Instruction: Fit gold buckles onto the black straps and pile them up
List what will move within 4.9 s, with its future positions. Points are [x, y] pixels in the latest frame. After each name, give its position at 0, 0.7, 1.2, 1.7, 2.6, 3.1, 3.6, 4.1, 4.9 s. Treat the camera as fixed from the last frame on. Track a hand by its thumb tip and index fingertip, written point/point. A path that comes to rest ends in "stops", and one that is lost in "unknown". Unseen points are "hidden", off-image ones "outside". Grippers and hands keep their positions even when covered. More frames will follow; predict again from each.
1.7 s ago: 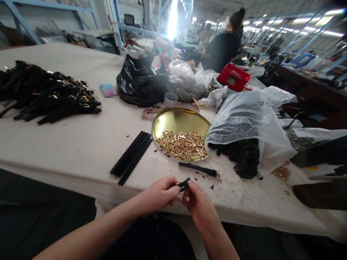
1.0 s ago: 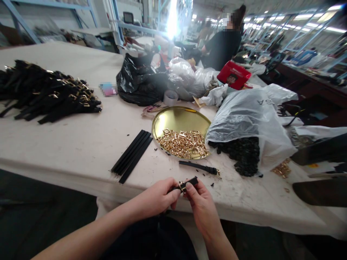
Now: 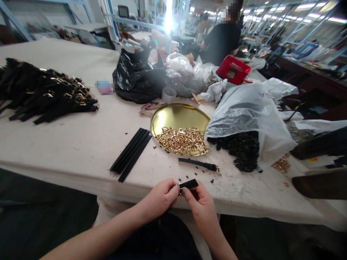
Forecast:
black strap: [182, 186] [183, 189] [183, 182] [184, 180] [178, 175] [179, 176] [179, 179] [178, 181] [173, 189]
gold buckle: [181, 188] [183, 191] [180, 180] [186, 179] hidden hidden hidden [180, 183] [182, 187]
small black keeper loop: hidden hidden hidden hidden [220, 146] [191, 172] [187, 177] hidden hidden
left hand: [180, 188]/[177, 196] [184, 196]/[180, 200] [183, 183]/[179, 190] [188, 183]/[184, 189] [181, 175]/[179, 182] [183, 178]/[182, 183] [183, 182]/[183, 187] [180, 184]/[178, 182] [178, 192]/[180, 195]
right hand: [183, 189]/[183, 190] [187, 190]/[187, 194] [188, 188]/[184, 184] [189, 182]/[188, 184] [217, 149]/[221, 150] [193, 172]/[193, 173] [186, 179]/[187, 178] [182, 181]/[183, 180] [188, 189]/[186, 192]

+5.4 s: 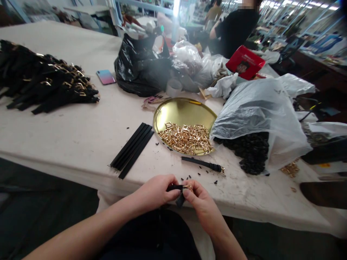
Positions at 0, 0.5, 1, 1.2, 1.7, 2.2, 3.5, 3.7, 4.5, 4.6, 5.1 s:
black strap: [175, 188] [178, 194] [179, 201] [180, 203] [181, 200] [180, 199] [177, 183] [189, 171] [189, 168] [189, 169] [186, 167]
black strap: hidden hidden hidden hidden hidden hidden hidden hidden [131, 145] [129, 146] [143, 197]
gold buckle: [189, 188] [194, 192] [195, 204] [197, 207] [196, 205] [196, 204] hidden hidden hidden hidden [210, 172]
left hand: [180, 192]/[178, 191] [182, 201]/[179, 202] [178, 208]/[182, 207] [177, 212]/[182, 204] [178, 203]/[180, 202] [177, 203]/[176, 201] [169, 181]/[168, 186] [163, 160]/[163, 161] [139, 149]/[141, 148] [137, 149]/[140, 148] [144, 178]/[139, 173]
right hand: [187, 189]/[187, 192] [185, 194]/[190, 189] [183, 203]/[183, 203] [184, 205]/[183, 207] [185, 201]/[182, 204] [185, 200]/[184, 201] [185, 189]/[182, 180] [200, 181]/[203, 166] [201, 178]/[205, 168] [201, 180]/[205, 170] [154, 241]/[142, 241]

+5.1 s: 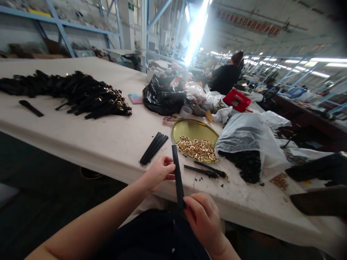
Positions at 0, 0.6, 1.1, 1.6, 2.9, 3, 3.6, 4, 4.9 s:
black strap: [178, 177] [183, 209] [197, 212] [203, 190] [197, 172] [197, 173] [192, 170] [189, 164] [188, 169]
gold buckle: hidden hidden hidden hidden hidden hidden hidden [204, 153] [202, 167]
small black keeper loop: hidden hidden hidden [248, 177] [208, 169] [206, 171] [199, 169] hidden hidden
left hand: [176, 166]/[173, 163] [195, 200]/[197, 209] [213, 205]/[213, 210] [216, 185]/[210, 191] [201, 171]/[201, 179] [201, 173]/[199, 182] [199, 166]/[197, 168] [194, 160]/[190, 169] [201, 167]/[198, 168]
right hand: [188, 205]/[183, 200] [206, 192]/[208, 198] [213, 191]/[213, 201] [252, 180]/[249, 178] [210, 170]/[207, 166] [207, 172]/[204, 168] [196, 171]/[199, 162] [205, 151]/[207, 154] [208, 165]/[202, 165]

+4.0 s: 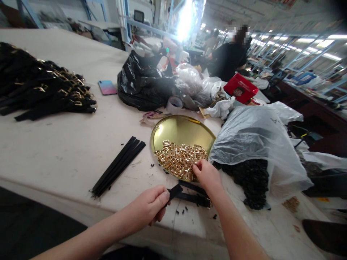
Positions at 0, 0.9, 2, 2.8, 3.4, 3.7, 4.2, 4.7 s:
black strap: [164, 200] [158, 216] [157, 214] [165, 227] [170, 219] [171, 219] [171, 234] [174, 218]
gold buckle: [193, 168] [181, 213] [179, 210] [172, 223] [175, 222] [173, 218] [173, 233] hidden
left hand: [172, 194]/[164, 209] [179, 215]/[176, 213] [178, 212]/[173, 215] [174, 236]/[173, 232] [177, 220]/[174, 226] [177, 228]/[170, 227] [178, 240]/[179, 225] [188, 226]/[180, 224]
right hand: [195, 165]/[197, 169] [190, 214]/[184, 205] [177, 216]/[179, 205] [174, 224]/[173, 222] [183, 213]/[181, 223] [178, 221]/[178, 224] [195, 256]/[180, 241] [248, 201]/[246, 198]

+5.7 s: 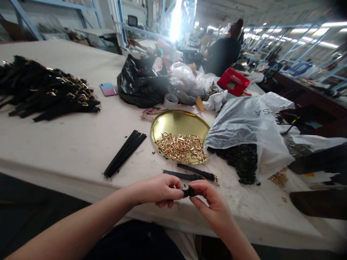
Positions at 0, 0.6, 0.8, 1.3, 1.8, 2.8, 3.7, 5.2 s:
black strap: [182, 192] [170, 190] [169, 189] [167, 182] [162, 188] [168, 204] [177, 183] [180, 171]
gold buckle: hidden hidden hidden [175, 186] [178, 190] [189, 203] hidden [201, 176]
small black keeper loop: [191, 191] [184, 189] [182, 186] hidden hidden hidden hidden hidden
left hand: [184, 195]/[180, 197] [181, 193]/[178, 198] [178, 192]/[177, 185] [173, 186]/[172, 187] [172, 192]/[169, 191] [165, 212]/[169, 208] [179, 188]/[175, 190] [155, 185]/[154, 181]
right hand: [193, 198]/[192, 188] [183, 190]/[182, 188] [183, 185]/[183, 186] [179, 184]/[176, 184] [174, 195]/[176, 196] [177, 201]/[179, 199] [187, 187]/[186, 185] [199, 194]/[196, 191]

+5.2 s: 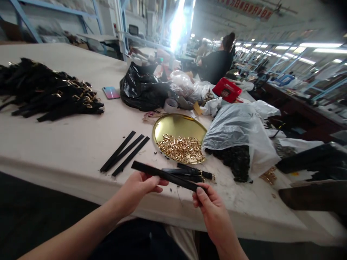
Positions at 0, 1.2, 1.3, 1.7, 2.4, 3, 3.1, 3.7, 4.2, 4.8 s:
black strap: [165, 176] [170, 196] [173, 187] [173, 192] [171, 188] [163, 173] [163, 173] [165, 186] [172, 190] [171, 182]
gold buckle: hidden hidden hidden hidden hidden [196, 158] [195, 158] [181, 177] [185, 183] [175, 179]
small black keeper loop: hidden [202, 174] [195, 174] [189, 186] [184, 184] hidden hidden hidden hidden hidden
left hand: [161, 179]/[159, 176] [183, 178]/[187, 184] [184, 180]/[184, 188] [177, 193]/[177, 202] [174, 190]/[176, 193] [172, 167]/[173, 172] [172, 168]/[172, 172] [183, 175]/[180, 179] [176, 190]/[176, 199] [176, 183]/[173, 188]
right hand: [200, 187]/[197, 186] [205, 170]/[201, 168] [199, 174]/[195, 170] [192, 188]/[188, 180] [183, 185]/[184, 182] [198, 155]/[201, 156] [197, 155]/[200, 156] [182, 180]/[181, 170] [186, 186]/[183, 177] [179, 180]/[177, 182]

